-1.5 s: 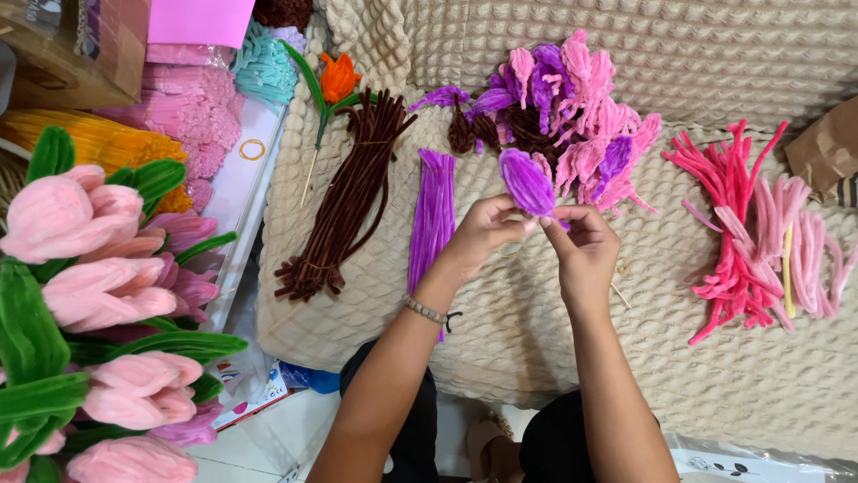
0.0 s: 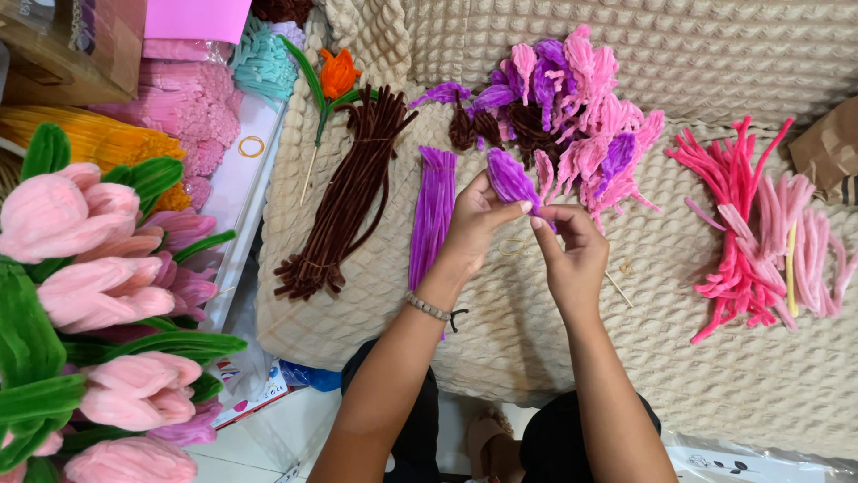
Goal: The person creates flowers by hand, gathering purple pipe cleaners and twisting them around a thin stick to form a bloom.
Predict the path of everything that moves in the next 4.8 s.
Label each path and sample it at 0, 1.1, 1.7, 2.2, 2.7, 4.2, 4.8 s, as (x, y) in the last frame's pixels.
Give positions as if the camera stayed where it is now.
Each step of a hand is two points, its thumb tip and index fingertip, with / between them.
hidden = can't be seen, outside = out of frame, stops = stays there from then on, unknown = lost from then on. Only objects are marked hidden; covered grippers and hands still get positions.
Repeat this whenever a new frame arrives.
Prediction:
purple pipe cleaner petal: (512, 181) (527, 198) (516, 184) (525, 192) (518, 180) (517, 173) (526, 181)
left hand: (535, 205)/(517, 174) (545, 234)/(537, 206) (521, 202)/(515, 192) (538, 215)/(530, 204) (533, 211)/(523, 194) (533, 208)/(532, 201) (531, 206)/(531, 172)
right hand: (534, 219)/(540, 211) (536, 234)/(538, 232) (520, 224)/(525, 217) (529, 225)/(528, 227) (538, 225)/(536, 212) (524, 225)/(513, 229) (539, 223)/(526, 222)

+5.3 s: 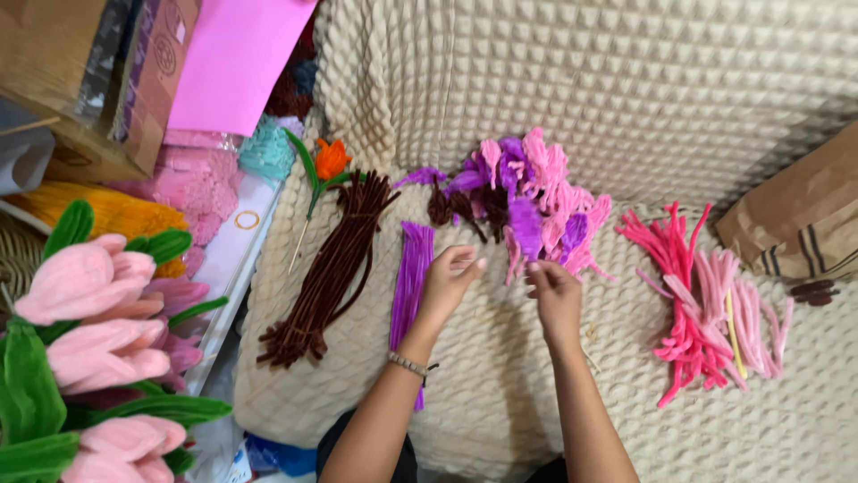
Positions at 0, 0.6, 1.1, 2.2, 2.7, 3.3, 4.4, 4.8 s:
large bundle of purple pipe cleaners: (410, 295) (423, 308) (500, 306) (511, 305) (424, 308) (408, 288) (407, 297) (407, 297)
small bunch of purple pipe cleaners: hidden hidden hidden hidden (604, 272) (676, 276) (473, 302) (510, 303)
left hand: (485, 261)/(471, 249) (444, 281)/(412, 254) (527, 305)/(512, 268) (529, 319)/(522, 277) (464, 314)/(469, 289) (442, 275)/(425, 256) (405, 216)/(415, 212) (506, 263)/(522, 255)
right hand: (533, 264)/(528, 263) (583, 257)/(588, 252) (528, 260)/(527, 258) (576, 251)/(577, 249) (713, 262)/(718, 253) (830, 313)/(818, 300) (553, 338)/(555, 340) (513, 293)/(515, 292)

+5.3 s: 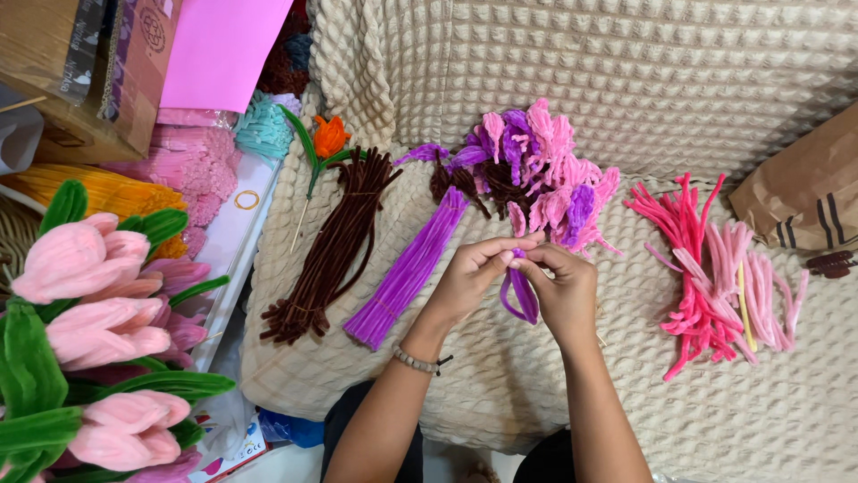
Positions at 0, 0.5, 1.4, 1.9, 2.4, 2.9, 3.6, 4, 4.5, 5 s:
small bunch of purple pipe cleaners: (520, 290) (516, 285) (463, 264) (479, 270) (460, 268) (445, 266) (463, 276) (464, 278) (464, 279) (451, 272)
left hand: (513, 250)/(535, 237) (487, 234)/(502, 234) (425, 215)/(413, 210) (434, 214)/(435, 215) (424, 216)/(417, 213) (407, 218)/(398, 217) (442, 226)/(426, 227) (420, 216)/(407, 219) (447, 224)/(458, 233) (415, 217)/(422, 215)
right hand: (511, 260)/(517, 260) (504, 268)/(526, 260) (489, 316)/(487, 309) (515, 286)/(509, 294) (484, 308)/(482, 302) (456, 306)/(456, 307) (478, 305)/(475, 291) (502, 299)/(493, 293) (492, 294)/(495, 290) (478, 302)/(468, 301)

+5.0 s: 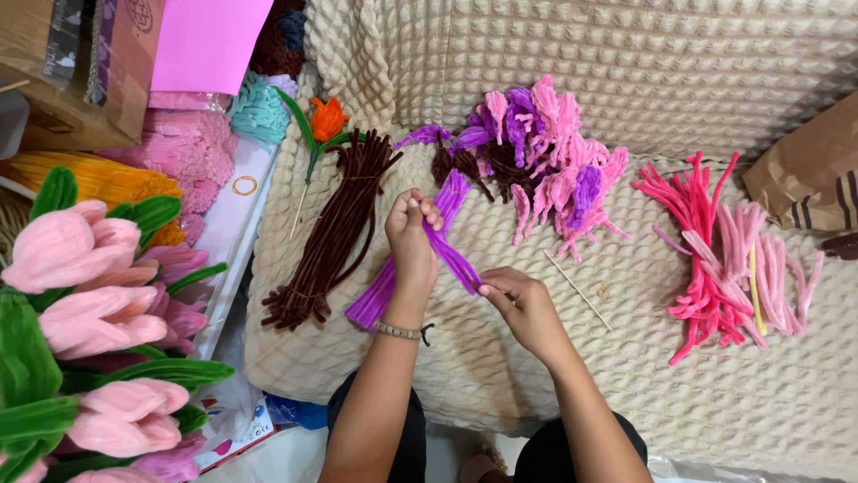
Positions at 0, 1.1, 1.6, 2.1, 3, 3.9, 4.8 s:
small bunch of purple pipe cleaners: (452, 258) (444, 253) (459, 245) (465, 255) (474, 253) (492, 303) (503, 265)
left hand: (415, 201)/(422, 199) (402, 196)/(410, 175) (420, 196)/(439, 192) (418, 199)/(412, 205) (412, 196)/(418, 208) (471, 221)/(465, 225) (505, 236)/(518, 251)
right hand: (480, 287)/(470, 286) (464, 295)/(450, 292) (494, 286)/(487, 297) (494, 286)/(490, 281) (509, 278)/(507, 268) (488, 293)/(479, 273) (491, 282)/(491, 292)

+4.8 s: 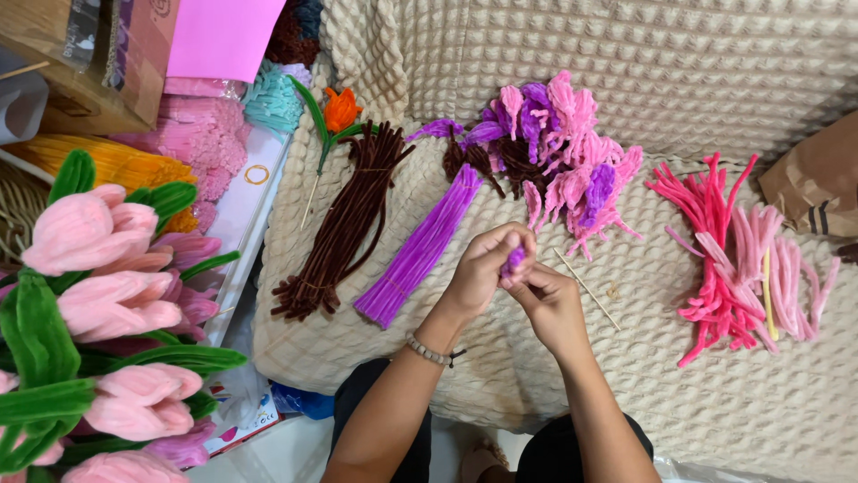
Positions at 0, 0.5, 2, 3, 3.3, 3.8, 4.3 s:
large bundle of purple pipe cleaners: (420, 247) (420, 247) (417, 244) (460, 256) (436, 251) (421, 244) (424, 245)
single purple pipe cleaner: hidden hidden hidden (541, 241) (617, 244) (597, 316) (528, 242)
left hand: (517, 232)/(530, 248) (449, 208)/(471, 219) (439, 244)/(423, 224) (473, 279)/(470, 248) (439, 266)/(443, 251) (470, 209)/(457, 197) (519, 232)/(530, 224)
right hand: (501, 278)/(500, 288) (505, 275)/(515, 254) (527, 247)/(525, 244) (606, 222)/(605, 230) (735, 250)/(731, 251) (654, 230)/(668, 219) (530, 246)/(542, 239)

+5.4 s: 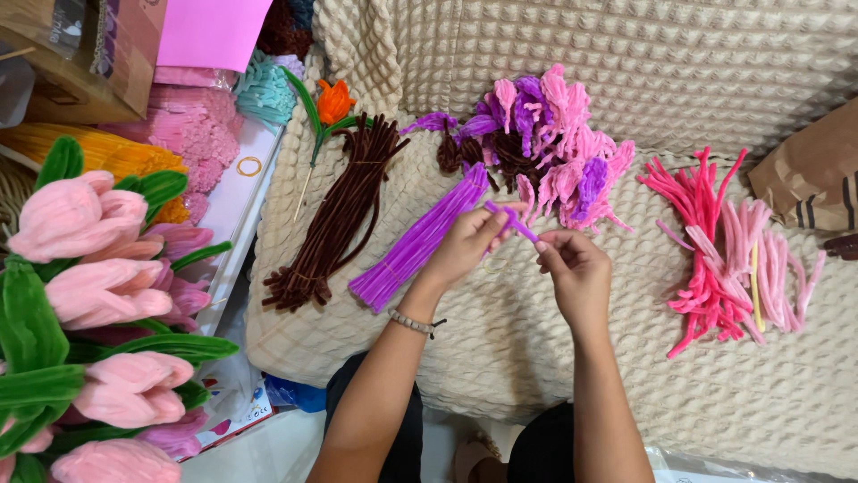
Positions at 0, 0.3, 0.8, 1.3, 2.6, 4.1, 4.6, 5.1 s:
single purple pipe cleaner: (523, 229) (518, 227) (493, 212) (498, 236) (564, 260) (547, 275) (556, 275) (540, 244)
left hand: (505, 213)/(518, 225) (512, 221)/(520, 233) (495, 213)/(506, 225) (488, 220)/(496, 230) (543, 290)/(542, 259) (502, 283)/(507, 279) (520, 278)/(520, 267) (514, 285)/(523, 277)
right hand: (538, 245)/(541, 238) (532, 253)/(539, 246) (549, 258)/(551, 259) (612, 223)/(596, 218) (640, 221)/(640, 223) (517, 269)/(515, 278) (528, 267)/(523, 269) (535, 280)/(529, 287)

